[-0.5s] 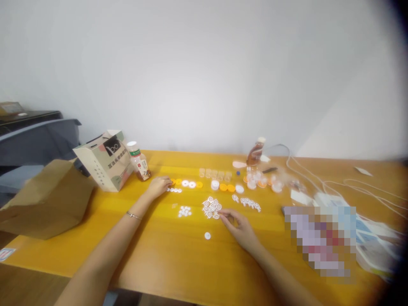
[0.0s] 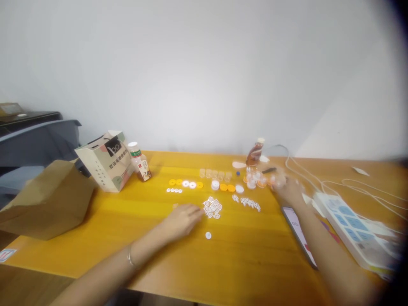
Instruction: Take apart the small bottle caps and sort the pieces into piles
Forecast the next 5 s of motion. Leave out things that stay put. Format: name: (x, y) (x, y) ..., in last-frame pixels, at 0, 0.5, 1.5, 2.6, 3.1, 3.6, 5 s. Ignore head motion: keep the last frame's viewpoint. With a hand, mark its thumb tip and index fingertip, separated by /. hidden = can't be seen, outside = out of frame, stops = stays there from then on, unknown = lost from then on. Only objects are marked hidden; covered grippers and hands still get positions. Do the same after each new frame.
small white disc: (208, 235) (211, 239) (166, 190) stops
left hand: (193, 210)/(199, 204) (209, 239)/(208, 239) (166, 191)/(161, 194) (209, 246)/(209, 235) (207, 245)/(210, 233) (210, 243)/(216, 224) (215, 244)/(217, 231)

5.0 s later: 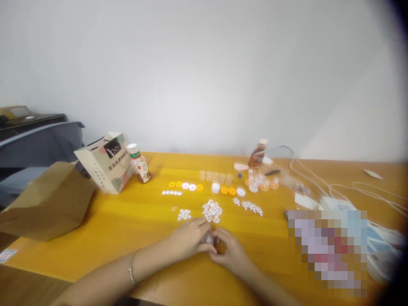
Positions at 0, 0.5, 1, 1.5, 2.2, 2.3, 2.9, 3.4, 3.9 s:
clear plastic cap cover: (208, 239) (207, 218) (195, 173) stops
white plastic insert: hidden (206, 241) (206, 241) (206, 240) (205, 229) (204, 228) (207, 224) (209, 214) (209, 220)
left hand: (213, 250)/(215, 237) (208, 213)/(204, 214) (196, 174)/(198, 168) (206, 209)/(211, 205) (206, 233)/(209, 231) (206, 232)/(209, 227) (209, 226)/(210, 221) (209, 218)/(210, 211) (209, 224)/(211, 215)
right hand: (212, 249)/(210, 244) (210, 248)/(208, 243) (210, 248)/(208, 242) (210, 247)/(207, 240) (208, 247)/(210, 244) (209, 248)/(210, 243) (212, 228)/(210, 227) (212, 213)/(210, 216) (211, 217)/(208, 219)

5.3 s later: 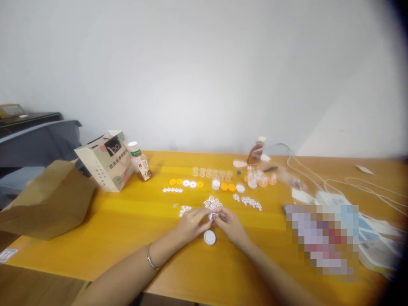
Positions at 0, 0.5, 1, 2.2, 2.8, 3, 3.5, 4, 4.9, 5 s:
white plastic insert: (212, 217) (213, 217) (200, 204) (209, 212) (212, 215) (211, 213) (211, 211) (210, 211) (206, 206) (207, 206)
left hand: (211, 221)/(215, 213) (210, 222)/(211, 216) (200, 207)/(205, 201) (207, 212)/(208, 210) (210, 211)/(211, 216) (209, 211)/(210, 217) (209, 210)/(211, 215) (206, 215)/(210, 207) (205, 210)/(208, 201) (206, 210)/(208, 201)
right hand: (212, 215)/(212, 216) (215, 209)/(216, 213) (220, 203)/(216, 201) (214, 214)/(209, 212) (215, 211)/(211, 213) (215, 208)/(211, 213) (210, 216)/(209, 210) (211, 215)/(209, 210) (211, 206)/(210, 200) (212, 206)/(211, 199)

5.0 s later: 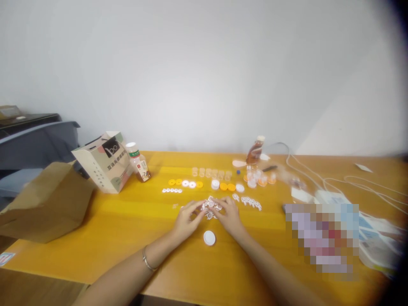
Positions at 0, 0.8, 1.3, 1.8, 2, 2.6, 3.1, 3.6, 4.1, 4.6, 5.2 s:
white bottle cap: (209, 238) (209, 238) (210, 239) (211, 237) (213, 229) (224, 184) stops
small white plastic ring: (216, 207) (244, 202) (250, 209) stops
left hand: (205, 211)/(207, 201) (211, 235)/(214, 223) (208, 249)/(209, 236) (208, 247)/(208, 235) (208, 246)/(210, 234) (208, 245)/(210, 235) (209, 245)/(211, 234) (208, 246)/(211, 235) (211, 239)/(210, 239) (208, 237)/(208, 239) (201, 223)/(200, 227)
right hand: (211, 206)/(210, 199) (242, 199)/(242, 200) (249, 203)/(251, 204) (211, 245)/(213, 239) (217, 233)/(216, 229) (225, 186)/(227, 184) (222, 192)/(225, 190) (213, 246)/(213, 233) (214, 243)/(212, 236) stops

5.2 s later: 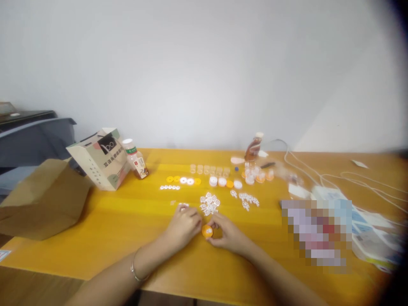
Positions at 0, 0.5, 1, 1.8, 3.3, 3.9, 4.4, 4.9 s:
left hand: (198, 219)/(198, 223) (184, 205)/(182, 208) (188, 207)/(187, 210) (211, 229)/(208, 231) (187, 220)/(190, 220) (204, 232)/(204, 231) (205, 230)/(205, 231) (205, 222)/(204, 223)

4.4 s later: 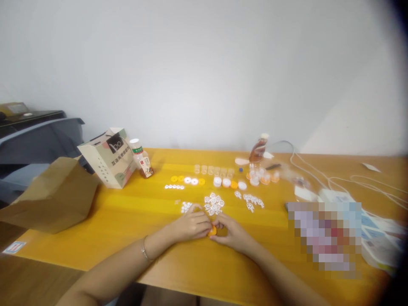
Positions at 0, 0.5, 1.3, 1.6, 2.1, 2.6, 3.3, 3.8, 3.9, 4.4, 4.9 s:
orange plastic ring: (212, 230) (211, 230) (211, 230) (212, 227) (212, 228) (173, 179) stops
small white disc: hidden hidden hidden hidden hidden (211, 231) (211, 231) (211, 231) (211, 231) (211, 235) (166, 188)
white bottle cap with clear cover: hidden hidden hidden hidden hidden hidden hidden hidden hidden (255, 175) (226, 212)
left hand: (210, 230)/(210, 230) (209, 222)/(208, 223) (172, 203)/(173, 206) (176, 195)/(177, 198) (207, 232)/(211, 233) (173, 184)/(176, 184) (174, 180)/(175, 183) (194, 204)/(197, 202) (204, 222)/(208, 219) (212, 234)/(213, 234) (167, 188)/(167, 189)
right hand: (213, 235)/(215, 231) (213, 236)/(214, 230) (214, 235)/(214, 230) (213, 231)/(214, 227) (212, 233)/(210, 226) (219, 219)/(214, 212) (223, 212)/(220, 210) unknown

